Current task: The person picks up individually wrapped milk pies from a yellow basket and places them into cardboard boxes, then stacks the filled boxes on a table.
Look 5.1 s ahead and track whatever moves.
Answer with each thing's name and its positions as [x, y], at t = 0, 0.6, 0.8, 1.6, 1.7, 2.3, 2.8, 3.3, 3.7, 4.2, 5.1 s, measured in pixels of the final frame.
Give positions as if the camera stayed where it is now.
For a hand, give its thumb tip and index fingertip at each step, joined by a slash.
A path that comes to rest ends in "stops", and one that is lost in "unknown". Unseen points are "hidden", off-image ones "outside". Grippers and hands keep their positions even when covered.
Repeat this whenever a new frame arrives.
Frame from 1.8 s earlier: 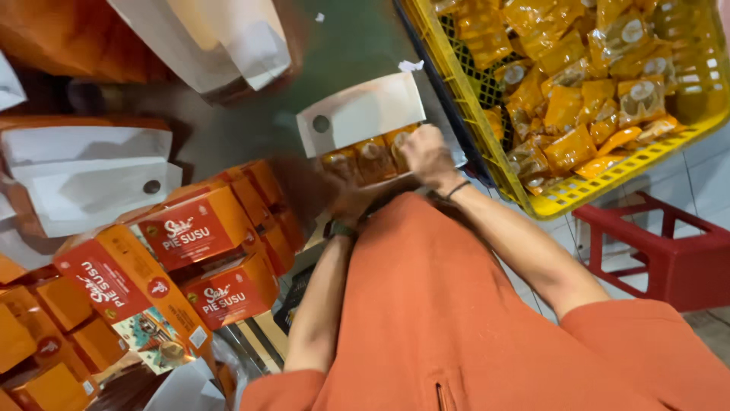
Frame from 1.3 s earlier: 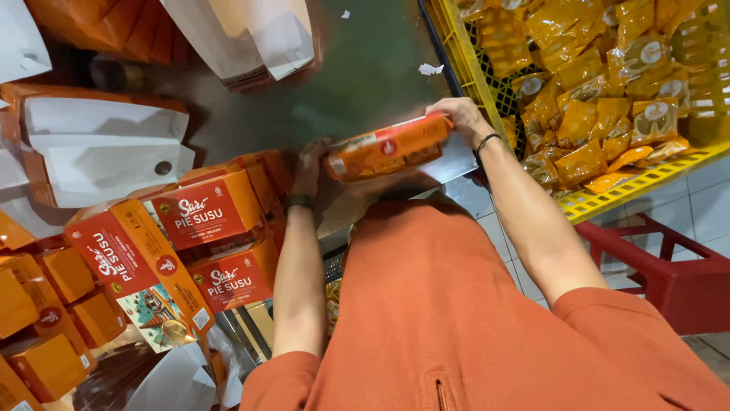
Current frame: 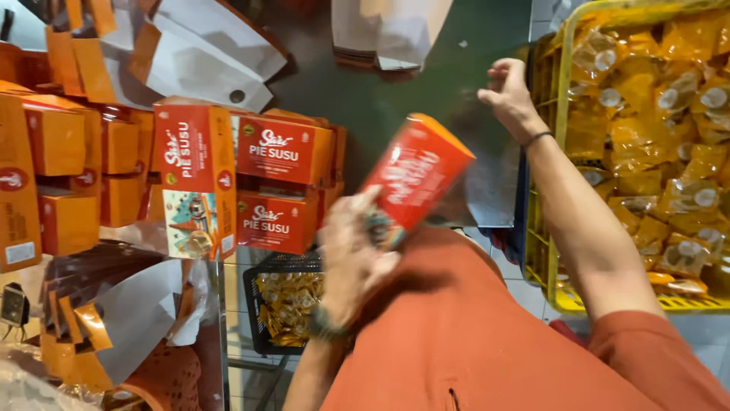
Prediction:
red and orange Pie Susu box: [411, 180] [256, 166] [263, 167] [276, 166] stops
red and orange Pie Susu box: [388, 29] [372, 5] [406, 20] [456, 164] stops
bunch of wrapped milk pies: hidden hidden hidden hidden hidden hidden hidden [643, 154] [604, 131] [574, 147] [518, 187]
left hand: [390, 245]/[368, 186] [291, 195]/[233, 171] [300, 190]/[241, 168] [577, 195]/[598, 168] [604, 178]/[621, 191] [619, 184]/[610, 187] [633, 186]/[624, 180] [666, 158]/[635, 137] [610, 97]/[608, 115] [580, 138]/[568, 127] [526, 177]/[517, 175]
right hand: [482, 89]/[496, 68] outside outside/[492, 6] [596, 178]/[609, 151] [625, 199]/[632, 185] [675, 192]/[710, 196] [706, 216]/[729, 211] [653, 172]/[649, 175] [607, 135]/[651, 112] [687, 164]/[669, 154] [627, 131]/[678, 117]

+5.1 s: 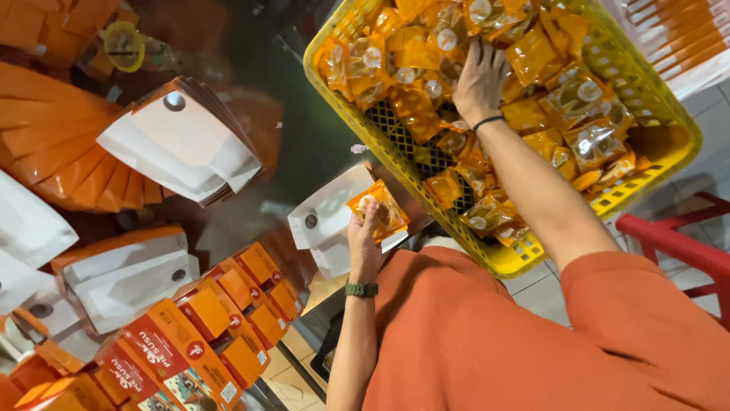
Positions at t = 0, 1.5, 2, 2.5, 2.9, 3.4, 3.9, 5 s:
red and orange Pie Susu box: [338, 223] [359, 206] [338, 213] stops
bunch of wrapped milk pies: [379, 211] [334, 249] stops
bunch of wrapped milk pies: hidden hidden hidden [434, 118] [497, 109] [456, 138] [395, 208] [310, 271]
left hand: [372, 205]/[374, 201] [325, 255]/[324, 250] [361, 170]/[363, 157] [405, 95]/[394, 109] [419, 106]/[409, 110] [432, 159]/[427, 139] [362, 193]/[391, 178] [281, 281]/[282, 253]
right hand: [454, 80]/[476, 42] [342, 250]/[349, 238] [438, 87]/[462, 79] [429, 124]/[448, 114] [492, 108]/[500, 113] [463, 139]/[474, 137] [400, 236]/[395, 229] [301, 273]/[318, 246]

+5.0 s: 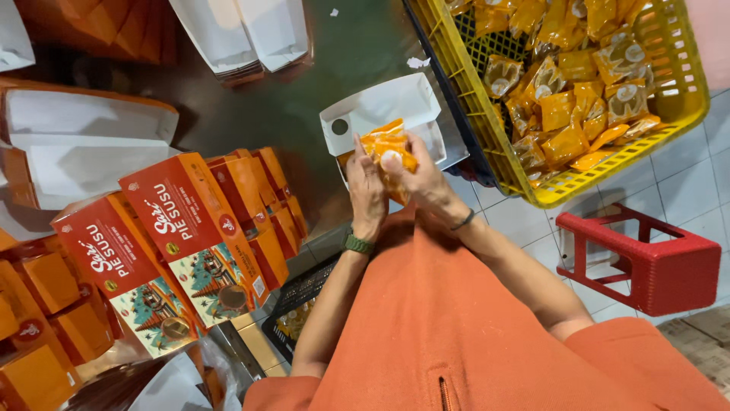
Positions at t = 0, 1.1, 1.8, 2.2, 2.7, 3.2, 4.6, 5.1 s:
red and orange Pie Susu box: [382, 123] [382, 123] [382, 123] [389, 137] [385, 135] [386, 129] [385, 135] [380, 131]
bunch of wrapped milk pies: [358, 168] [358, 168] [358, 168] [358, 168] [358, 168] [344, 178] [355, 167] [355, 167]
bunch of wrapped milk pies: [388, 154] [392, 139] [402, 157] [394, 158] [391, 160] [379, 160] [388, 159] [384, 157]
left hand: [363, 153]/[353, 132] [335, 156]/[352, 140] [378, 170]/[365, 155] [350, 186]/[344, 179] [346, 187]/[335, 175] [342, 177]/[330, 178] [395, 152]/[363, 130] [583, 2]/[583, 51]
right hand: [381, 152]/[391, 134] [422, 130]/[423, 116] [390, 150]/[408, 135] [391, 157]/[407, 147] [398, 147]/[405, 144] [372, 162]/[379, 160] [404, 155]/[408, 151] [538, 32]/[520, 46]

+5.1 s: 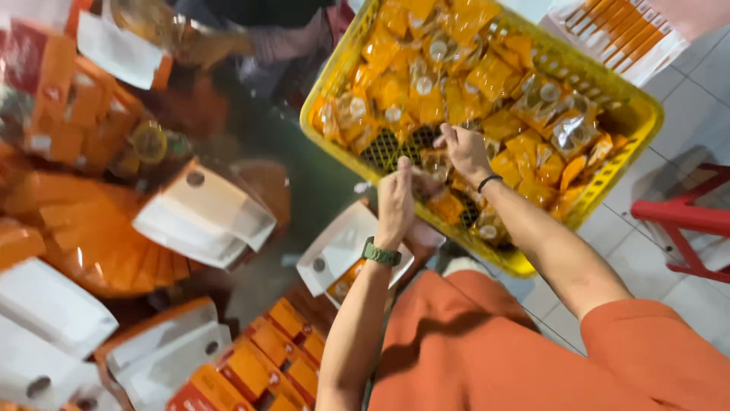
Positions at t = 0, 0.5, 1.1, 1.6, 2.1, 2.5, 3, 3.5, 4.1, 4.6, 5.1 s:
red and orange Pie Susu box: [348, 253] [348, 253] [348, 253] [348, 253] [348, 253] [348, 253] [352, 258] [360, 260] [360, 273] [363, 270] [246, 376]
bunch of wrapped milk pies: hidden [423, 72] [422, 132] [370, 183] [375, 223] [385, 252] [387, 254] [385, 251] hidden hidden hidden
left hand: [406, 156]/[436, 178] [406, 110]/[397, 78] [421, 142]/[419, 137] [359, 193]/[357, 185] [370, 238]/[353, 223] [366, 284]/[349, 268] [347, 292]/[326, 286] [301, 280]/[311, 275] [360, 291]/[329, 275] [325, 276]/[317, 287] outside
right hand: [433, 131]/[429, 142] [429, 70]/[427, 83] [428, 115]/[426, 110] [403, 137]/[406, 131] [369, 232]/[382, 204] [382, 251]/[394, 235] [394, 247]/[391, 241] [374, 207]/[379, 218] [386, 274]/[358, 257] [399, 267]/[362, 241] [308, 262]/[301, 252]

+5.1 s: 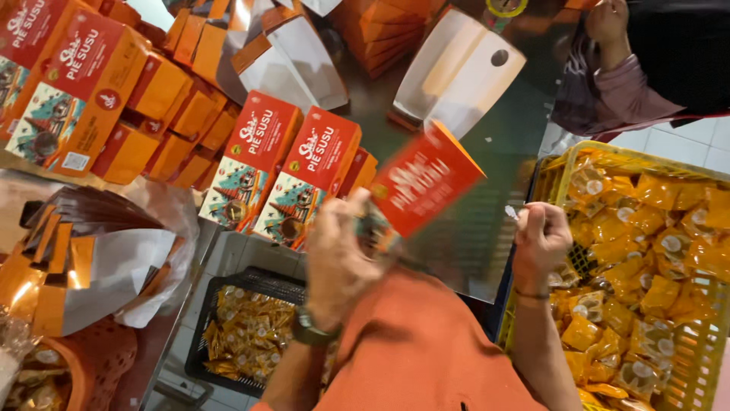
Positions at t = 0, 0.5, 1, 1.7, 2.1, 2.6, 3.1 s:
red and orange Pie Susu box: [413, 188] [312, 157] [291, 140] [285, 142] [285, 142] [285, 142] hidden
open white-lined cardboard box: [459, 74] [459, 74] [459, 74] [458, 81] [533, 83] [483, 233] [528, 235]
left hand: [400, 248]/[363, 191] [285, 185]/[275, 135] [311, 233]/[300, 197] [307, 198]/[297, 151] [379, 239]/[389, 234] [450, 273]/[463, 262] [564, 252]/[578, 236]
right hand: [523, 208]/[534, 199] [357, 164]/[376, 139] [359, 164]/[373, 148] [475, 132]/[477, 132] [536, 144]/[538, 144] [500, 218]/[501, 220] [593, 235]/[623, 232]

